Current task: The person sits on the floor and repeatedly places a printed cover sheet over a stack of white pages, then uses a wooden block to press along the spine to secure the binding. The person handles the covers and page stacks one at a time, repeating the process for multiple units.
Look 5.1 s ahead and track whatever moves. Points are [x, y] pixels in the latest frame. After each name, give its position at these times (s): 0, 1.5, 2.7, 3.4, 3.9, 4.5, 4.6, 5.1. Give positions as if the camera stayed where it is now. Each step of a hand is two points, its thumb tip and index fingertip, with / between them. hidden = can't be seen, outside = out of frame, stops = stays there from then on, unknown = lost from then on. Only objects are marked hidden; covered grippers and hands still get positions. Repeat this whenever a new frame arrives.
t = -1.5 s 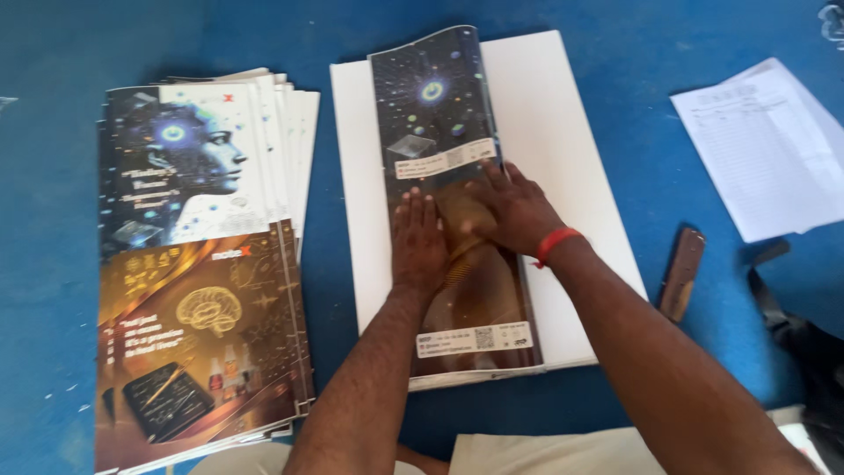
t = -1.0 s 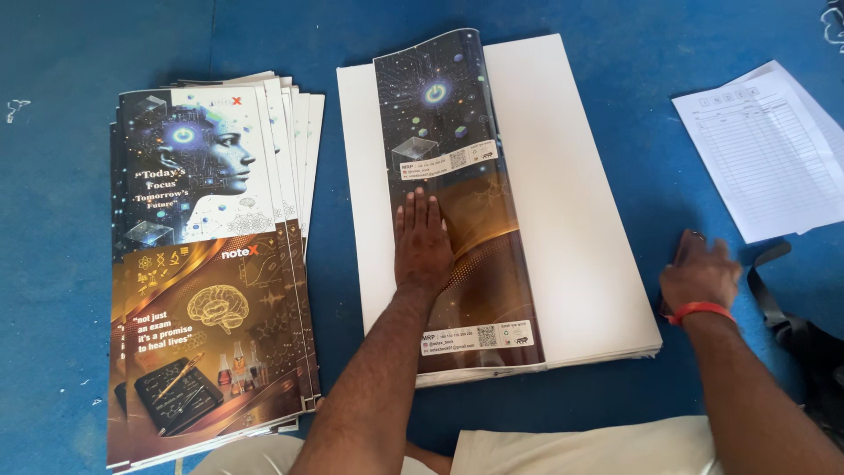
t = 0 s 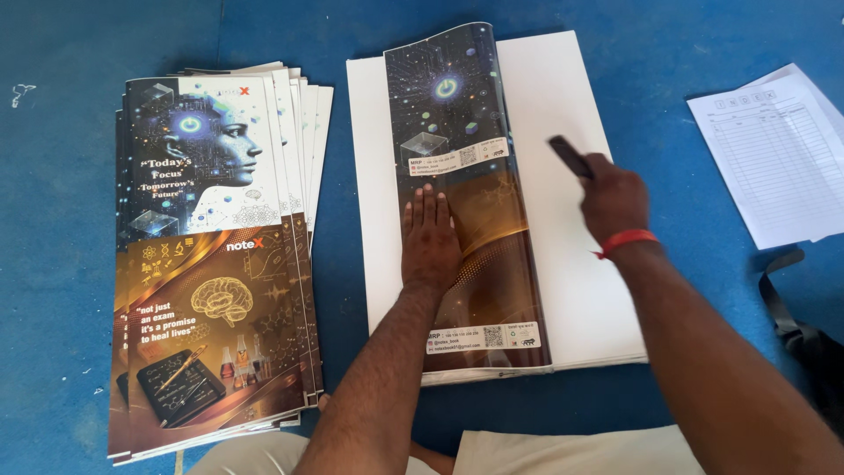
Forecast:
brown wooden block: [583, 169] [510, 201] [519, 253] [532, 299] [543, 341] [547, 380] [549, 388] [535, 372]
printed notebook cover sheet: [464, 195] [463, 188] [463, 193] [463, 195] [467, 195] [466, 197] [467, 196] [455, 220]
left hand: [450, 220]/[440, 194] [446, 229]/[437, 196] [444, 231]/[436, 198] [445, 231]/[437, 201] [446, 234]/[437, 201] [445, 235]/[437, 202] [445, 235]/[437, 202] [436, 264]/[427, 231]
right hand: [582, 176]/[583, 164] [511, 209]/[498, 196] [515, 259]/[502, 241] [527, 300]/[507, 282] [534, 357]/[517, 323] [550, 377]/[519, 354] [552, 383]/[521, 364] [550, 337]/[533, 306]

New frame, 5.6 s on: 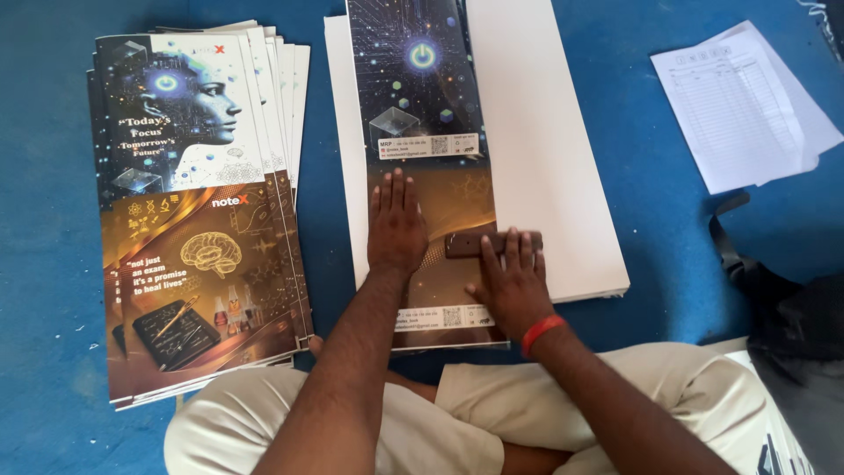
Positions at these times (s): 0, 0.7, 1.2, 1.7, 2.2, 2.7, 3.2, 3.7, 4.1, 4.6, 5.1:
brown wooden block: [492, 244] [487, 172] [480, 148] [480, 137] [475, 126] [472, 108] [465, 98] [460, 85] [458, 75] [457, 64] [457, 47]
right hand: [469, 287]/[486, 237] [472, 214]/[479, 170] [471, 198]/[474, 148] [506, 165]/[472, 134] [511, 162]/[469, 126] [507, 139]/[465, 107] [489, 125]/[460, 96] [479, 116]/[455, 82] [475, 113]/[451, 69] [475, 103]/[455, 51] [473, 88]/[457, 38]

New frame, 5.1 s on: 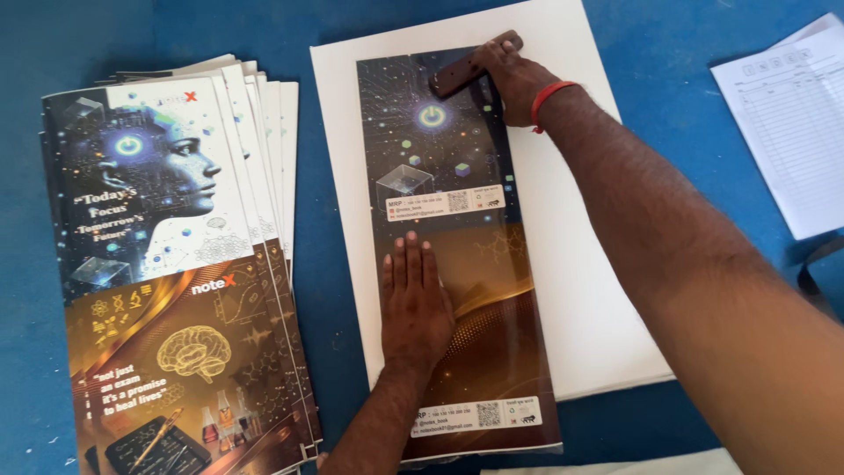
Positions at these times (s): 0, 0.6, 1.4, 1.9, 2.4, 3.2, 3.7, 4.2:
brown wooden block: [476, 65] [495, 58] [588, 201] [634, 338] [650, 314] [786, 351] [800, 360] [800, 360]
printed notebook cover sheet: [450, 231] [451, 231] [454, 231] [452, 236] [452, 249] [522, 263] [475, 226] [485, 227]
left hand: [436, 285]/[421, 244] [436, 284]/[422, 242] [436, 274]/[422, 238] [478, 311]/[453, 271] [547, 390]/[514, 340] [471, 360]/[461, 298] [437, 355]/[414, 318] [443, 355]/[420, 317]
right hand: [498, 116]/[476, 57] [504, 110]/[508, 45] [593, 235]/[588, 183] [632, 331]/[639, 292] [628, 305]/[644, 297] [700, 320]/[753, 285] [592, 316]/[598, 295] [571, 338]/[575, 317]

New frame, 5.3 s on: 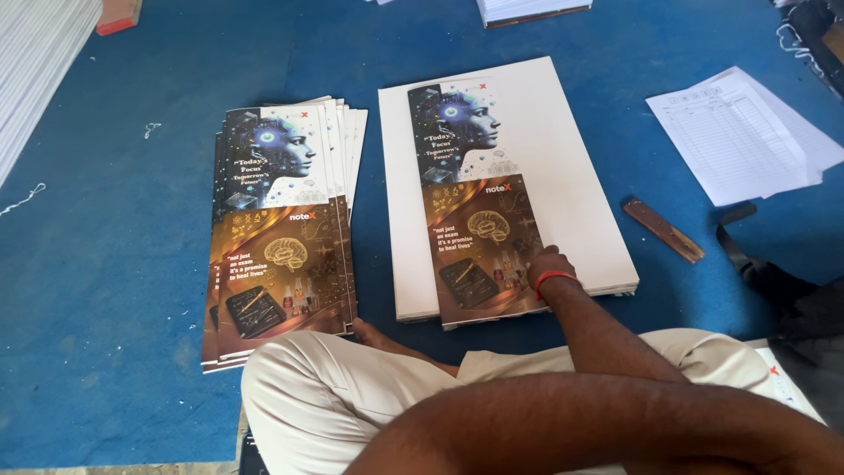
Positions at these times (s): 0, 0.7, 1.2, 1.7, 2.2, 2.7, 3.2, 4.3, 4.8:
printed notebook cover sheet: [475, 187] [479, 188] [480, 189] [480, 191] [476, 189] [431, 167] [328, 181] [304, 213] [304, 213]
left hand: [701, 451]/[709, 433] outside/[765, 468] [509, 211]/[501, 217] [445, 262]/[435, 260] [454, 258]/[445, 256] [400, 204]/[386, 193] [295, 228]/[279, 220] [478, 268]/[457, 224] [483, 300]/[461, 250]
right hand: [531, 263]/[552, 258] [533, 265]/[556, 258] [533, 269]/[558, 262] [534, 269]/[557, 266] [538, 264]/[553, 259] [539, 270]/[545, 263] [540, 276]/[543, 265] [536, 276]/[539, 261] [581, 152]/[628, 108]

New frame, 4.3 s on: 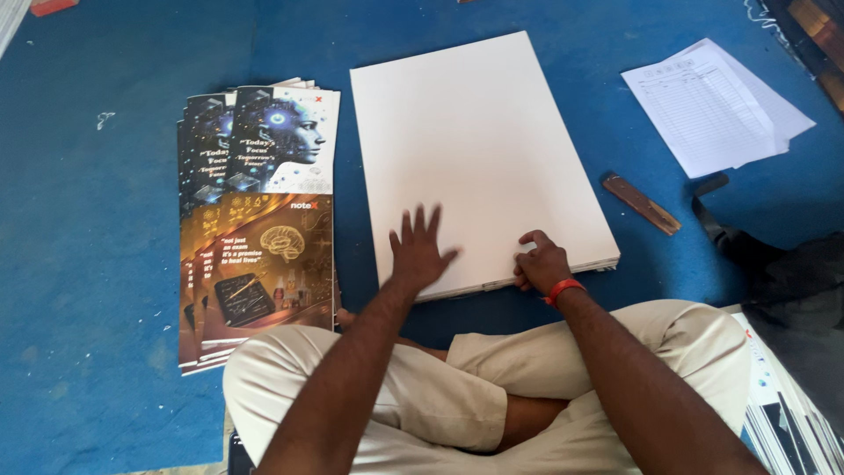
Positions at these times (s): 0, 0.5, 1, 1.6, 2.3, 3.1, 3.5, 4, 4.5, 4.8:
printed notebook cover sheet: [472, 156] [472, 156] [472, 156] [472, 156] [469, 161] [451, 161] [449, 166] [427, 149] [430, 135] [426, 129]
left hand: [459, 252]/[436, 209] [466, 284]/[441, 235] [464, 286]/[441, 236] [464, 289]/[441, 238] [466, 289]/[443, 238] [460, 274]/[451, 239] [455, 270]/[450, 236] [461, 151]/[442, 119] [445, 177]/[425, 147] [434, 171]/[412, 141]
right hand: [518, 257]/[520, 242] [561, 129]/[605, 84] [574, 99]/[636, 41] [568, 233]/[596, 217] [596, 207]/[610, 184] [582, 201]/[585, 175] [479, 230]/[471, 208] [432, 248]/[426, 226] [456, 156]/[482, 114] [450, 148]/[481, 110]

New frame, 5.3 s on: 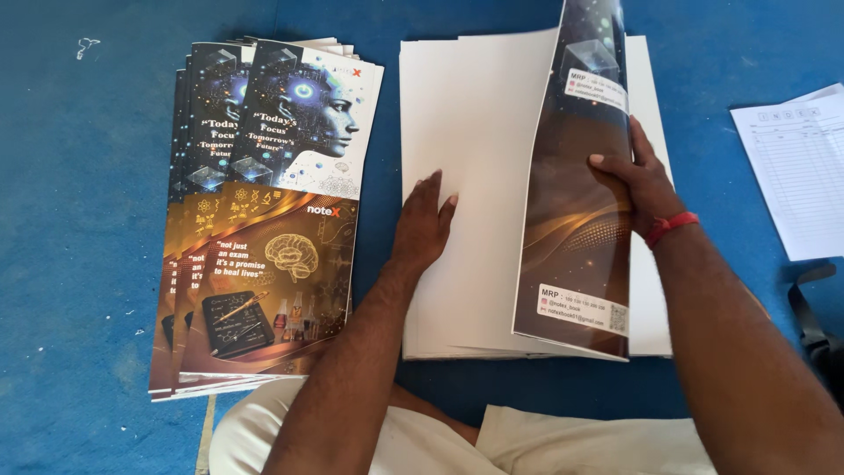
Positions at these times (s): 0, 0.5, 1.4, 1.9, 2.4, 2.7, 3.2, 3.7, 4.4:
printed notebook cover sheet: [578, 172] [580, 175] [538, 175] [533, 179] [535, 181] [534, 181] [533, 182] [531, 181] [524, 178]
left hand: [455, 199]/[438, 172] [464, 223]/[459, 189] [447, 205]/[457, 190] [466, 189]/[458, 182] [470, 192]/[453, 182] [472, 196]/[449, 183] [469, 199]/[447, 183] [512, 186]/[504, 163] [493, 211]/[503, 177]
right hand: [597, 163]/[621, 115] [578, 155]/[619, 113] [509, 196]/[537, 138] [491, 209]/[521, 147] [491, 212]/[521, 150] [490, 213]/[522, 151] [489, 214]/[522, 152] [508, 192]/[522, 151] [638, 215]/[652, 189]

